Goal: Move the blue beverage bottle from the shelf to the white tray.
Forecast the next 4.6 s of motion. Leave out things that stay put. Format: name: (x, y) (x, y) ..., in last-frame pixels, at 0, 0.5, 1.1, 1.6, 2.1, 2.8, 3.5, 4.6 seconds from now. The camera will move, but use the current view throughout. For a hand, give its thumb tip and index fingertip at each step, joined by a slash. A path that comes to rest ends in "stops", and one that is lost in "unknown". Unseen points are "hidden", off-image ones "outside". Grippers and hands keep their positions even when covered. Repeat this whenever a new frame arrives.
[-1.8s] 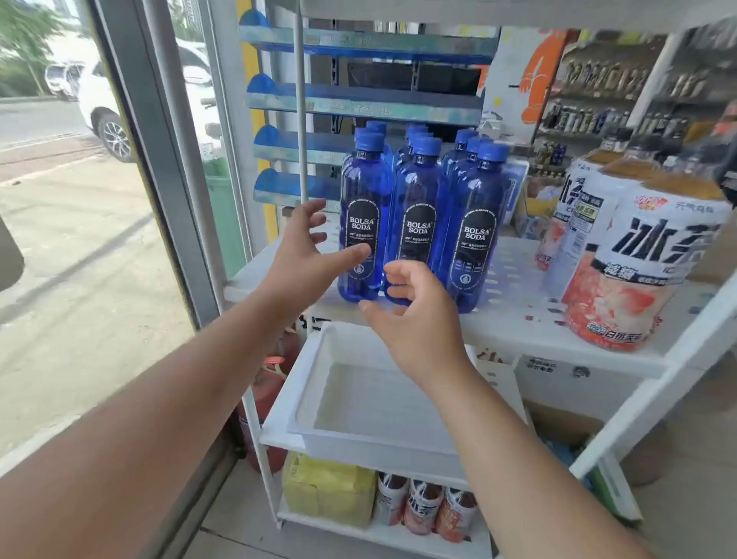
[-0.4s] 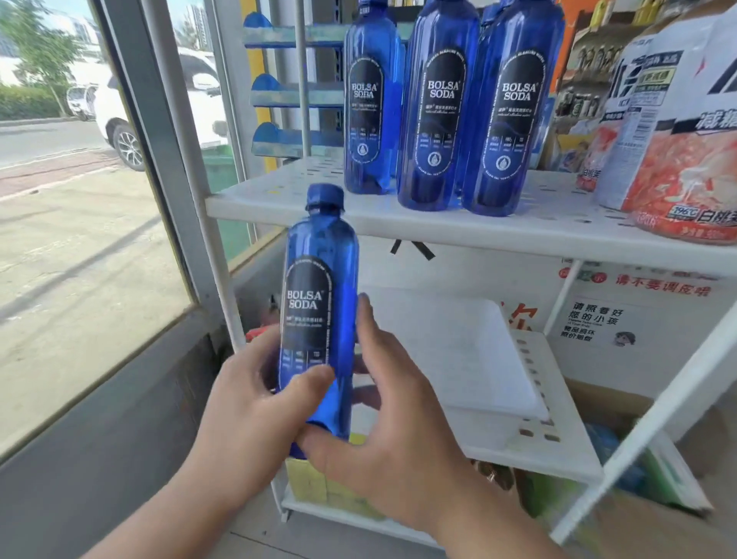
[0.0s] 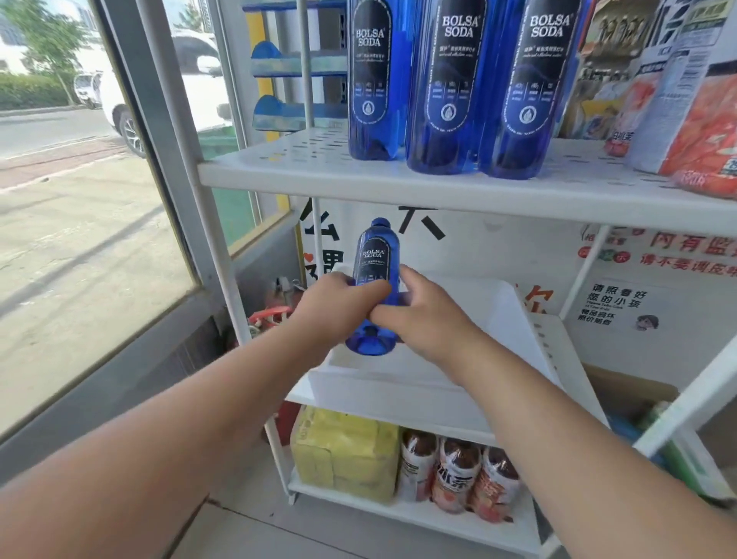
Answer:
blue soda bottle: (374, 288) (356, 340) (350, 356) (524, 340) stops
blue soda bottle: (451, 75) (451, 75) (451, 75) (451, 75) (441, 46) (379, 288) (454, 327) (499, 340)
left hand: (386, 294)/(377, 307) (359, 347)/(348, 351) (361, 331)/(353, 336) (473, 30)/outside (483, 71)/(424, 39) (408, 317)/(376, 267) (472, 318)/(450, 325) (435, 190)/(456, 189)
right hand: (373, 317)/(365, 285) (363, 352)/(354, 337) (359, 360)/(358, 357) (398, 280)/(389, 253) (439, 242)/(432, 221) (410, 315)/(406, 261) (452, 333)/(447, 333) (448, 260)/(443, 251)

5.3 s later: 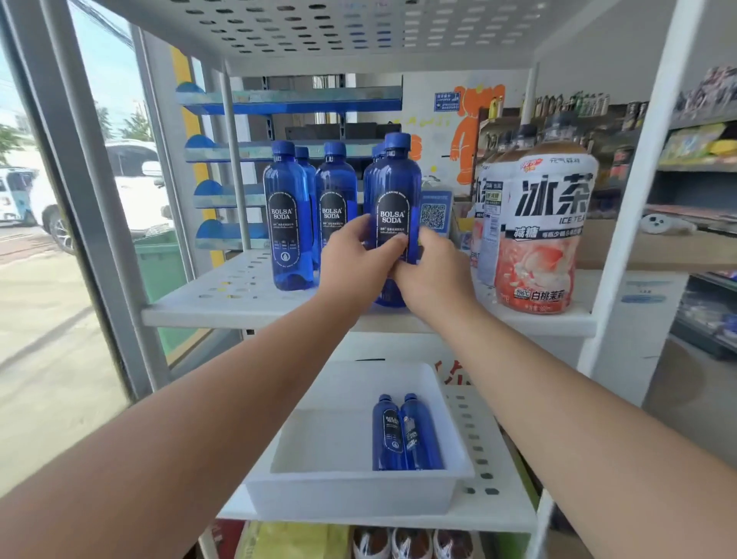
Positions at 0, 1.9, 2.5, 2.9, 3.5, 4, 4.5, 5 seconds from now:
blue soda bottle: (394, 219) (359, 439) (357, 446) stops
blue soda bottle: (372, 190) (372, 190) (372, 190) (388, 218) (405, 214) (330, 435) (336, 403) (328, 435)
right hand: (389, 253)/(397, 249) (357, 438)/(371, 436) (393, 242)/(414, 220) (366, 248)/(379, 237) (379, 251)/(390, 238) (301, 482)/(318, 457) (321, 399)/(334, 404) (322, 429)/(335, 431)

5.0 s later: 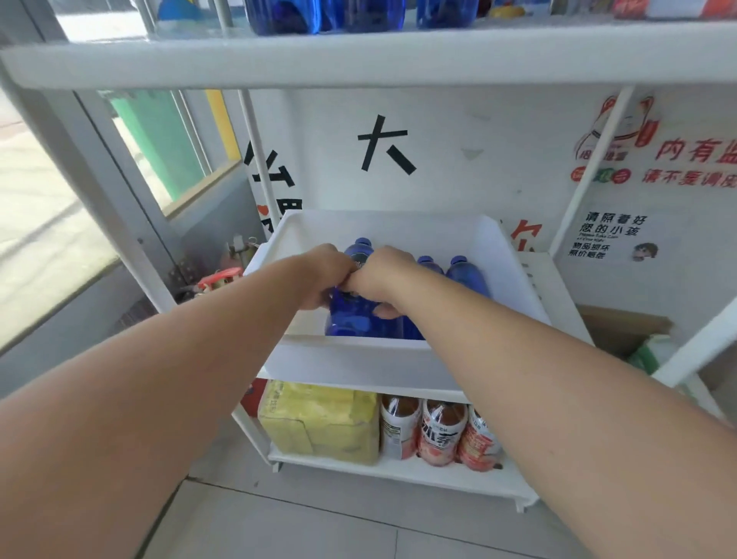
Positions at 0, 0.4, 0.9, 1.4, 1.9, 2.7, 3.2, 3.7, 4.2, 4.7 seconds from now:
blue soda bottle: (351, 294) (347, 302) (350, 271) stops
blue soda bottle: (374, 14) (374, 14) (374, 14) outside outside (315, 292) (315, 277) (309, 303) (285, 300) (285, 300)
blue soda bottle: (283, 16) (283, 16) (283, 16) (283, 16) (283, 16) (283, 16) (283, 16) (283, 16) (283, 16) outside
left hand: (350, 281)/(350, 280) (349, 288)/(356, 299) outside outside unknown
right hand: (343, 285)/(361, 289) (343, 309)/(361, 284) outside outside outside (280, 326)/(295, 326) (282, 285)/(299, 278) (290, 311)/(318, 297) (278, 93)/(293, 73) outside

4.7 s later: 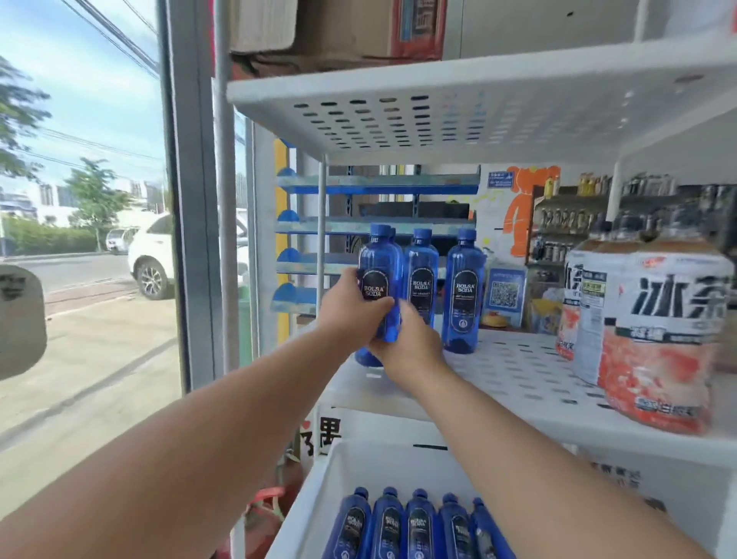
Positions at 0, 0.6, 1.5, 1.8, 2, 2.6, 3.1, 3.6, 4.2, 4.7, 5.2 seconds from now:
blue soda bottle: (350, 526) (350, 526) (350, 526) (350, 526) (350, 526) (350, 526) (350, 526) (350, 526) (350, 526) (350, 526) (346, 549)
blue soda bottle: (378, 294) (395, 353) (358, 500) (354, 511) (355, 516) (371, 516) stops
blue soda bottle: (463, 293) (463, 293) (463, 293) (463, 293) (463, 293) (463, 293) (453, 290) (453, 287) (382, 535) (414, 520) (409, 535)
left hand: (389, 300)/(368, 279) (434, 368)/(380, 332) (379, 474)/(357, 483) (357, 489)/(346, 504) (360, 487)/(349, 507) (429, 318)/(441, 311) (433, 287)/(438, 289) (461, 275)/(438, 258) (388, 512)/(370, 472) (410, 497)/(412, 507) (376, 462)/(375, 467)
right hand: (364, 334)/(379, 317) (377, 441)/(393, 396) (349, 515)/(360, 501) (344, 535)/(351, 521) (339, 544)/(351, 517) (460, 316)/(464, 313) (448, 308)/(454, 309) (445, 321)/(452, 321) outside (405, 517)/(409, 522) (448, 505)/(451, 506)

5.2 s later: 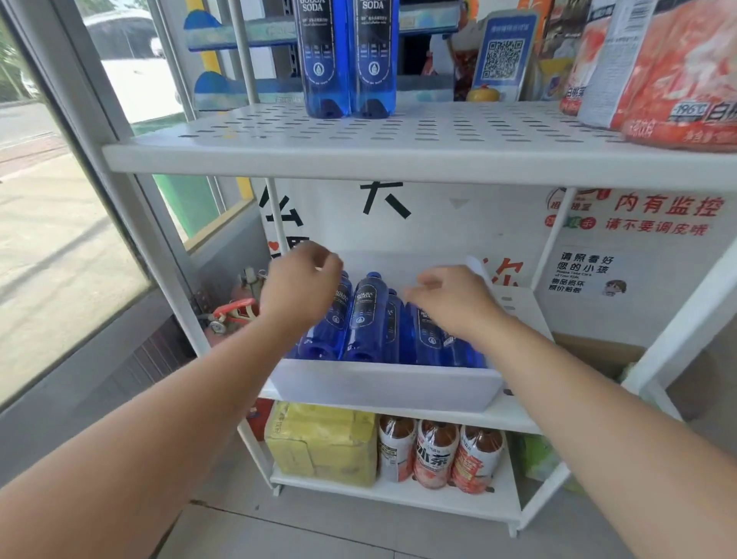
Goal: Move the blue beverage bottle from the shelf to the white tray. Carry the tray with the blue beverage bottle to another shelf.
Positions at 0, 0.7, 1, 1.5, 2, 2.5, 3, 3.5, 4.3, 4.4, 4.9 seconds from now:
white plastic tray: (386, 340) (387, 354) (401, 363) hidden hidden hidden hidden hidden outside outside outside
blue soda bottle: (466, 352) (476, 360) (536, 373) hidden hidden hidden hidden hidden outside outside outside
blue soda bottle: (426, 334) (431, 365) (481, 339) hidden hidden hidden hidden hidden outside outside outside
blue soda bottle: (393, 328) (396, 358) (414, 359) hidden hidden hidden hidden hidden outside outside outside
blue soda bottle: hidden hidden (341, 445) hidden hidden hidden hidden hidden outside outside outside
blue soda bottle: (297, 347) (290, 361) (264, 368) hidden hidden hidden hidden hidden outside outside outside
blue soda bottle: (329, 319) (309, 354) (269, 300) hidden hidden hidden hidden hidden outside outside outside
blue soda bottle: (366, 319) (369, 346) (375, 356) hidden hidden hidden hidden hidden outside outside outside
left hand: (326, 256)/(328, 263) (270, 345)/(267, 339) (240, 353)/(235, 353) unknown
right hand: (407, 290)/(412, 292) (521, 358)/(512, 357) (598, 388)/(580, 375) unknown

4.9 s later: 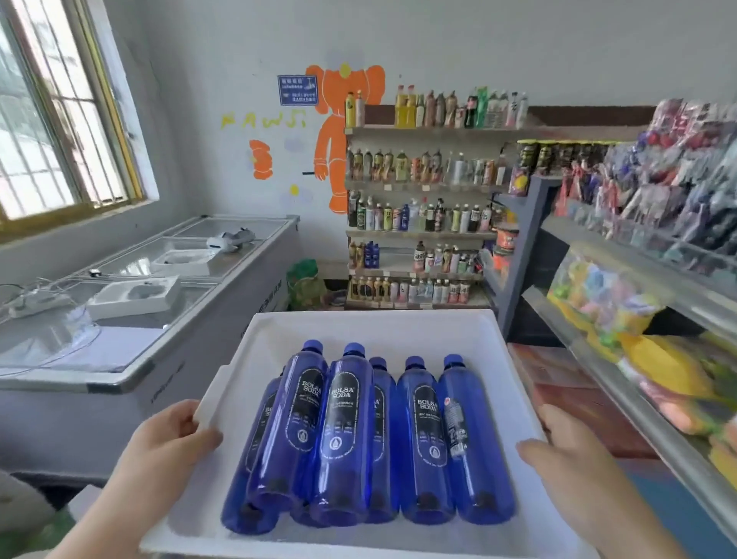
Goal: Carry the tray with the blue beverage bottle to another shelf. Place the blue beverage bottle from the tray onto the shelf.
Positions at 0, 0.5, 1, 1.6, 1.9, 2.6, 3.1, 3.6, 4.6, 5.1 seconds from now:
white plastic tray: (371, 438) (361, 262) (359, 219) (377, 205) (377, 217) (382, 262) (382, 297) (382, 315) stops
blue soda bottle: (472, 440) (404, 276) (388, 231) (398, 213) (396, 223) (398, 266) (396, 301) (395, 319) stops
blue soda bottle: (423, 440) (384, 285) (375, 239) (389, 219) (388, 228) (391, 270) (389, 304) (389, 322) stops
blue soda bottle: (383, 438) (366, 280) (362, 234) (379, 216) (380, 225) (384, 268) (383, 302) (383, 320) stops
blue soda bottle: (304, 514) hidden hidden (368, 205) (371, 215) (375, 260) (375, 295) (376, 313) (376, 314) hidden
blue soda bottle: (256, 455) (310, 281) (327, 230) (354, 215) (357, 223) (364, 267) (366, 303) (367, 320) stops
blue soda bottle: (289, 426) (324, 276) (336, 230) (360, 214) (363, 223) (369, 266) (371, 302) (372, 319) stops
blue soda bottle: (344, 435) (349, 274) (352, 228) (372, 213) (373, 222) (378, 266) (378, 301) (379, 319) (379, 323) (377, 300)
left hand: (227, 444)/(232, 429) (300, 279)/(301, 273) (319, 227)/(317, 230) (346, 219)/(346, 215) (350, 224)/(350, 222) (358, 265)/(356, 267) (360, 301)/(358, 303) (362, 318)/(358, 319) (379, 318)/(377, 318) (380, 298)/(376, 293)
right hand: (522, 453)/(508, 446) (426, 279)/(418, 274) (401, 238)/(397, 234) (408, 218)/(405, 212) (405, 228)/(404, 224) (406, 269)/(407, 271) (404, 303)/(404, 303) (403, 322)/(404, 321) (374, 324)/(382, 328) (375, 306)/(378, 304)

